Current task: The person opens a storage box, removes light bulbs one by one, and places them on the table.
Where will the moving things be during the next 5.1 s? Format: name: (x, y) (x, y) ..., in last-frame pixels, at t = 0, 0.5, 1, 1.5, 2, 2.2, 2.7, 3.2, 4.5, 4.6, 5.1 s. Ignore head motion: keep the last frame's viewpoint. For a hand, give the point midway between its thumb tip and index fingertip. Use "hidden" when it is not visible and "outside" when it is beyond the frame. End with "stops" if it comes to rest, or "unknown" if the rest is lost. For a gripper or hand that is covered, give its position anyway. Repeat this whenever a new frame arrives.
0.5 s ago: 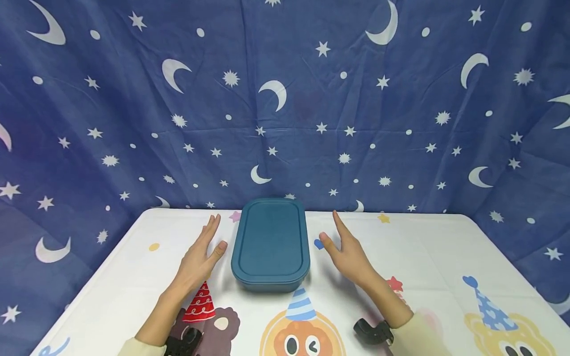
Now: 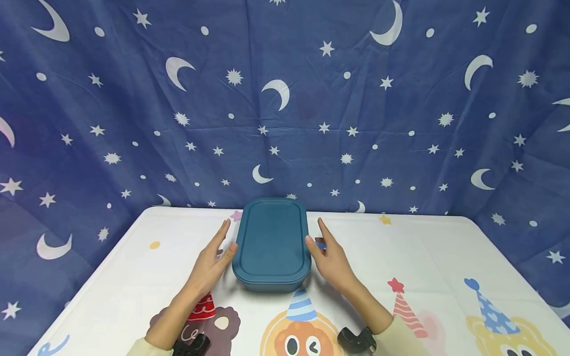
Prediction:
teal box lid: (272, 239) (272, 239) (272, 239) (272, 238) (272, 234) (272, 231) (262, 226) (245, 223) (193, 232) (191, 232) (179, 238)
left hand: (232, 231) (240, 237) (242, 239) (242, 239) (241, 236) (240, 233) (229, 223) (213, 221) (158, 229) (154, 230) (143, 235)
right hand: (313, 227) (310, 233) (306, 236) (304, 236) (304, 232) (303, 229) (294, 225) (279, 221) (229, 226) (225, 227) (210, 235)

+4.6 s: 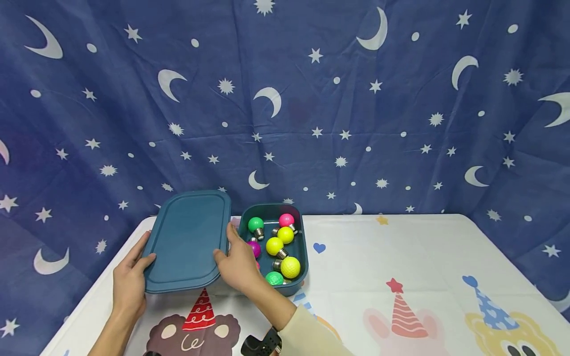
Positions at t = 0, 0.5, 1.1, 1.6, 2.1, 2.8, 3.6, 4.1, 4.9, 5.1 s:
teal box lid: (187, 240) (176, 246) (173, 257) (176, 265) (178, 267) stops
left hand: (151, 240) (140, 245) (140, 254) (143, 261) (146, 266) (150, 267) (142, 251) (181, 238) (240, 244) (242, 247)
right hand: (222, 234) (207, 242) (206, 255) (207, 263) (208, 265) (206, 266) (207, 252) (239, 234) (272, 229) (276, 229)

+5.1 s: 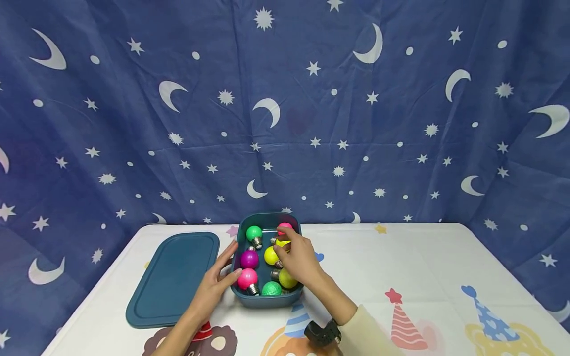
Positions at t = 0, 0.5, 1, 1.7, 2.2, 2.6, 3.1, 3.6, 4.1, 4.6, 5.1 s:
yellow light bulb: (271, 256) (271, 256) (267, 258) (266, 255) (266, 242) (282, 232) (308, 225) (326, 223) (336, 230) (338, 238) (339, 237)
right hand: (274, 237) (269, 248) (264, 255) (263, 254) (266, 241) (281, 231) (307, 226) (324, 222) (334, 228) (338, 235) (338, 235)

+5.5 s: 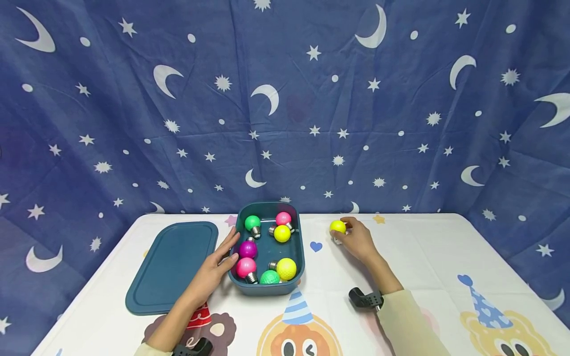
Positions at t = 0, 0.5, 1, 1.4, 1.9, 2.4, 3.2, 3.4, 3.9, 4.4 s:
yellow light bulb: (281, 233) (281, 233) (281, 233) (281, 233) (281, 233) (281, 233) (279, 234) (277, 236) (269, 241) (267, 244)
right hand: (337, 225) (338, 225) (340, 220) (342, 219) (331, 210) (291, 214) (274, 228) (274, 230) (271, 235) (268, 240)

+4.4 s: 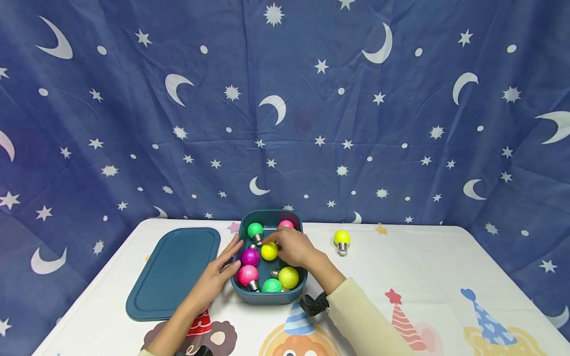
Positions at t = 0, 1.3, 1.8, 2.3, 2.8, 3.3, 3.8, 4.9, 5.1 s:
yellow light bulb: (270, 251) (268, 241) (312, 221) (349, 220) (364, 229) (363, 237) (362, 238) stops
right hand: (271, 247) (269, 242) (312, 223) (348, 220) (363, 228) (363, 237) (362, 237) (364, 233) (367, 227)

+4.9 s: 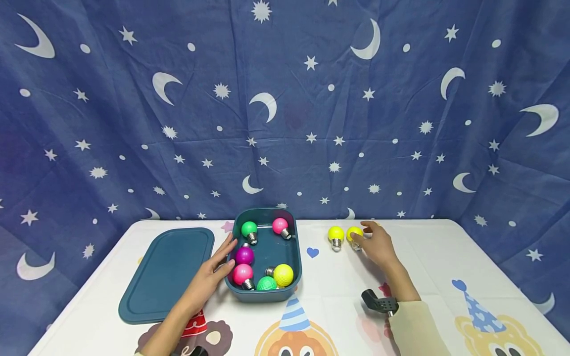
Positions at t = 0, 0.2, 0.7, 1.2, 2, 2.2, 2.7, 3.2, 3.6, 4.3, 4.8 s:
yellow light bulb: (282, 275) (282, 275) (282, 275) (282, 275) (282, 275) (282, 275) (282, 264) (276, 258) (271, 254) (263, 253) (263, 248)
right hand: (357, 228) (360, 223) (349, 213) (323, 218) (276, 252) (270, 257) (268, 258) (267, 251) (261, 252) (260, 250) (259, 247)

